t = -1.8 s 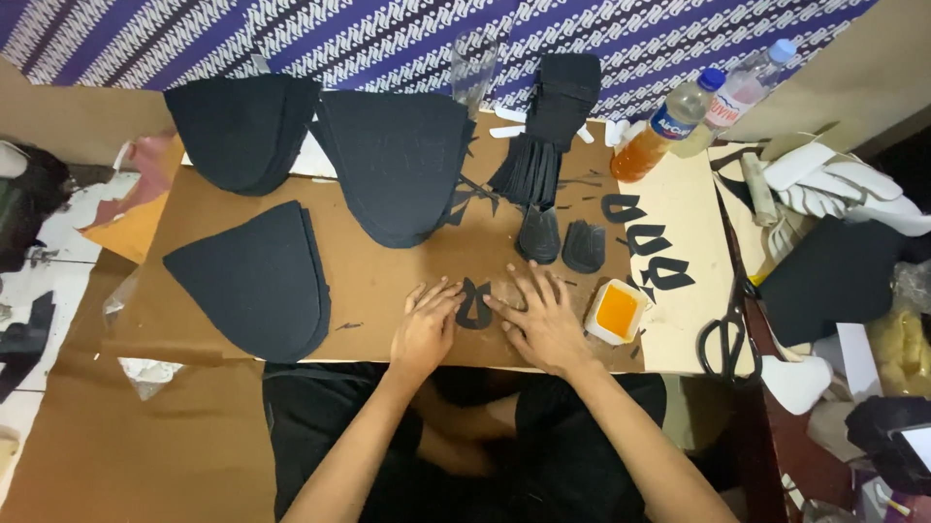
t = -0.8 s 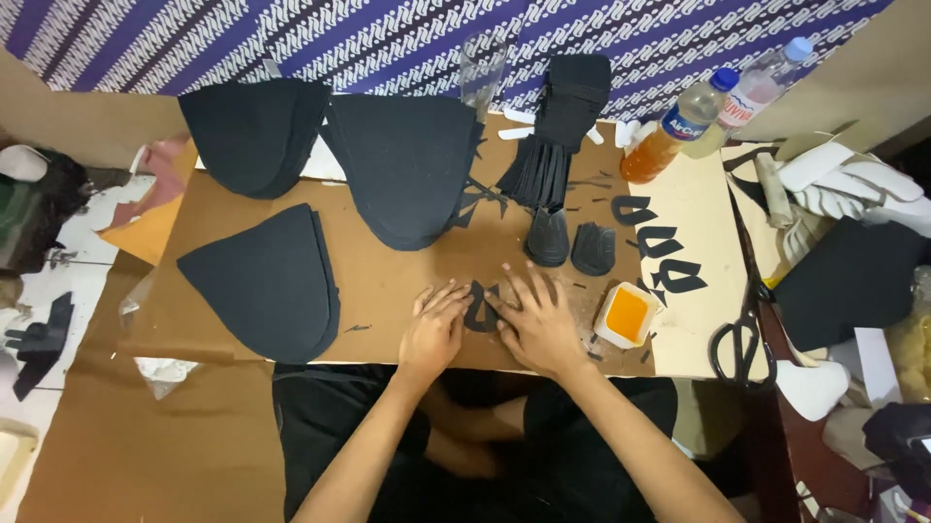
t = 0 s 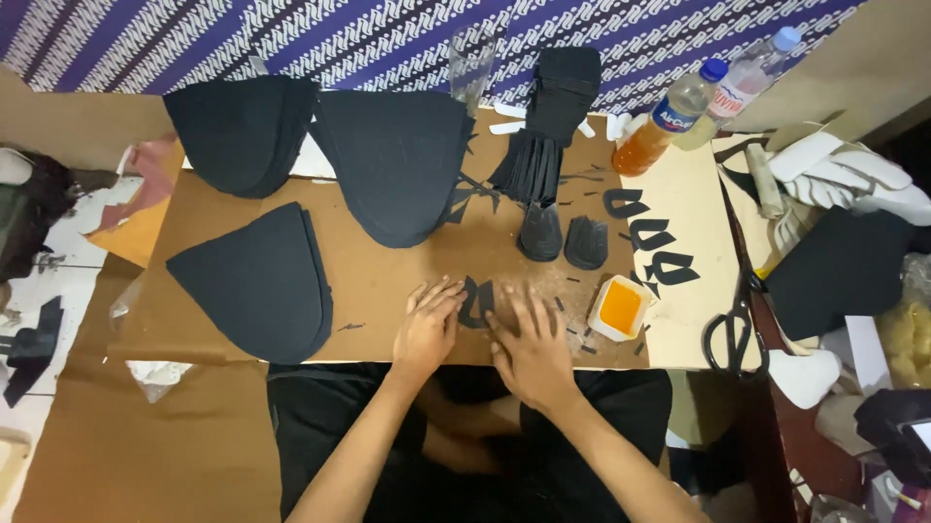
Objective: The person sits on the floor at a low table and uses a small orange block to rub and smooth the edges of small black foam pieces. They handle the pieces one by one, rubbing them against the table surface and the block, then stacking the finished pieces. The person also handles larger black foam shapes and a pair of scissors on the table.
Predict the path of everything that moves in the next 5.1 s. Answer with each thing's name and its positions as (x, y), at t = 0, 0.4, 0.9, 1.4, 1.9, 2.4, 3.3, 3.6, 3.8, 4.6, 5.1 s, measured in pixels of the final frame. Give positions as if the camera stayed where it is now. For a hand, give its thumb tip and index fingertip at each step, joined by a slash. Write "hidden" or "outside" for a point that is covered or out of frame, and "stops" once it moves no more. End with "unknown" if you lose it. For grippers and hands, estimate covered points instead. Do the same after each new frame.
left hand: (456, 307)/(466, 296) (454, 308)/(465, 295) (450, 305)/(464, 292) (427, 307)/(445, 286) (432, 305)/(443, 294) stops
right hand: (493, 341)/(484, 313) (515, 341)/(524, 333) (608, 315)/(614, 319) (597, 343)/(606, 344) (474, 302)/(466, 281) (479, 298)/(466, 279) (478, 316)/(467, 299) (481, 343)/(470, 329) (472, 340)/(462, 320) (477, 353)/(469, 322) (476, 355)/(479, 327)

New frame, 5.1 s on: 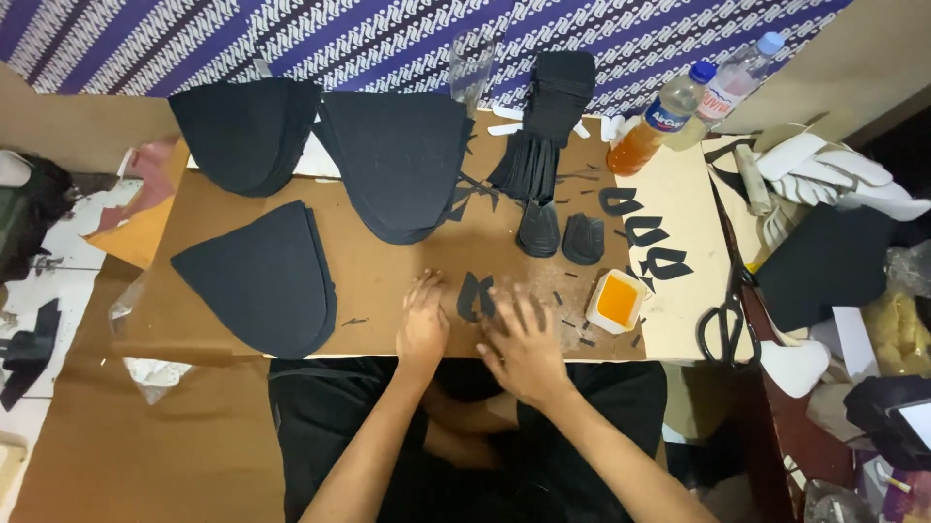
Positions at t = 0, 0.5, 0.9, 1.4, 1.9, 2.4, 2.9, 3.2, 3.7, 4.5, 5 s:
small U-shaped black foam piece: (477, 299) (477, 297) (476, 298) (475, 299) (475, 299) (475, 299) (475, 299) (476, 297) (484, 291) (583, 326) (688, 291)
left hand: (434, 302)/(445, 289) (435, 300)/(444, 288) (433, 299)/(445, 287) (436, 300)/(445, 289) (441, 306)/(455, 300) (442, 313)/(439, 314) (456, 303)/(452, 307) (459, 302)/(457, 306) (473, 303)/(469, 296) (554, 336)/(557, 331) (509, 332)/(514, 327)
right hand: (477, 346)/(480, 319) (471, 322)/(478, 296) (463, 347)/(462, 317) (489, 339)/(489, 315) (478, 341)/(492, 335) (521, 351)/(532, 335) (538, 350)/(567, 318) (538, 353)/(565, 316) (544, 343)/(568, 322) (611, 347)/(632, 319) (698, 315)/(728, 315)

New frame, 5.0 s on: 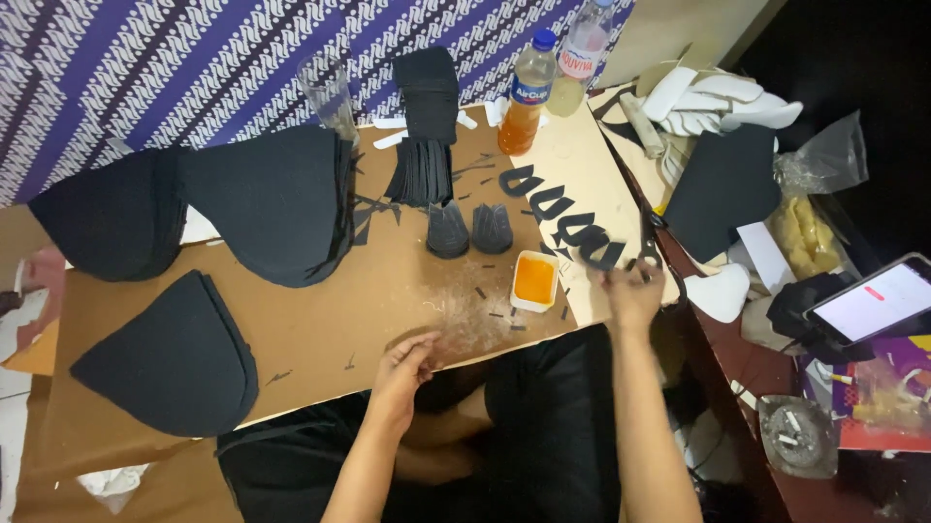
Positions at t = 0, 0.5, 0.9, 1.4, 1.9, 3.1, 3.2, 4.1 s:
left hand: (430, 342)/(438, 335) (417, 347)/(426, 336) (364, 312)/(383, 339) (344, 330)/(337, 312) (345, 332)/(344, 317) (269, 219)/(203, 219) (268, 218)/(196, 208) (257, 219)/(198, 204)
right hand: (612, 272)/(642, 264) (612, 290)/(630, 257) (514, 288)/(519, 257) (412, 342)/(410, 327) (412, 348)/(413, 314) (507, 309)/(529, 288) (511, 303)/(530, 287) (520, 297)/(530, 288)

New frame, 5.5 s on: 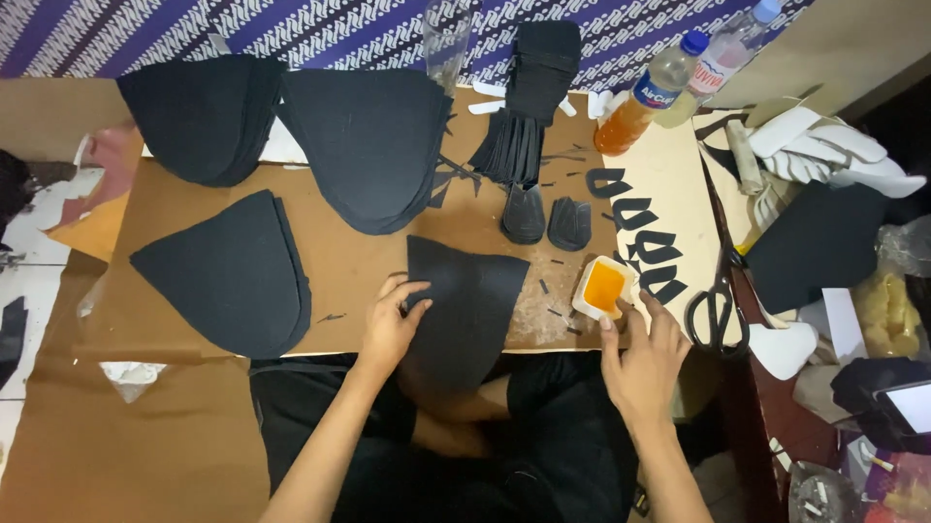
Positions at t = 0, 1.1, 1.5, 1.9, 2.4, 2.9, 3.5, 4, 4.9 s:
large rounded triangular black foam sheet: (460, 314) (460, 299) (459, 299) (458, 299) (460, 298) (456, 299) (442, 309) (453, 296) (458, 310)
left hand: (428, 302)/(430, 286) (430, 292)/(427, 270) (429, 291)/(426, 270) (429, 291)/(427, 271) (430, 290)/(428, 270) (411, 283)/(428, 269) (436, 255)/(460, 255) (400, 295)/(383, 278) (402, 290)/(394, 261)
right hand: (607, 320)/(617, 310) (467, 304)/(452, 285) (466, 303)/(450, 284) (463, 312)/(448, 295) (466, 328)/(446, 321) (497, 315)/(468, 300) (489, 329)/(456, 313) (460, 317)/(436, 297) (460, 310)/(436, 297)

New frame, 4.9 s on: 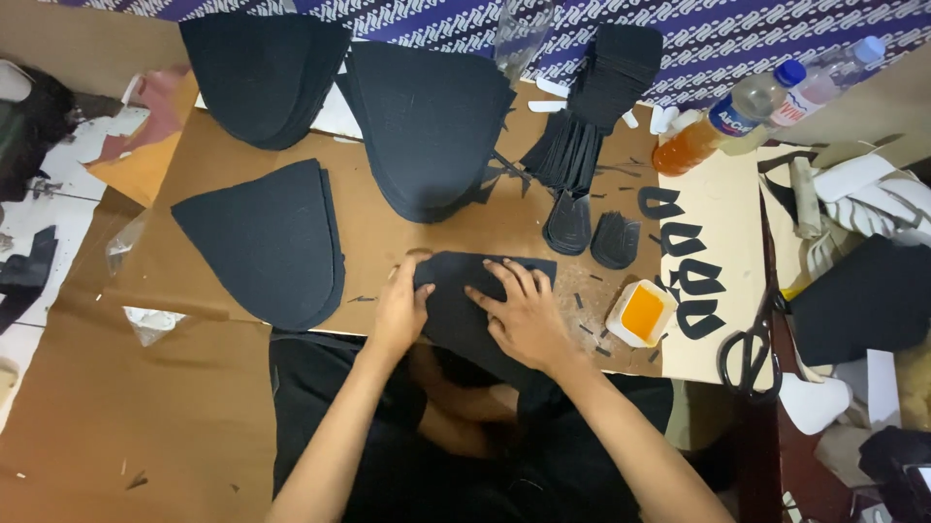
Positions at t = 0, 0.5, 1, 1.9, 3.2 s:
left hand: (435, 282)/(431, 251) (435, 273)/(435, 250) (436, 272)/(429, 248) (433, 271)/(391, 252) (455, 276)/(459, 250)
right hand: (492, 313)/(470, 295) (480, 322)/(461, 303) (480, 315)/(464, 301) (585, 314)/(586, 295) (647, 345)/(640, 340)

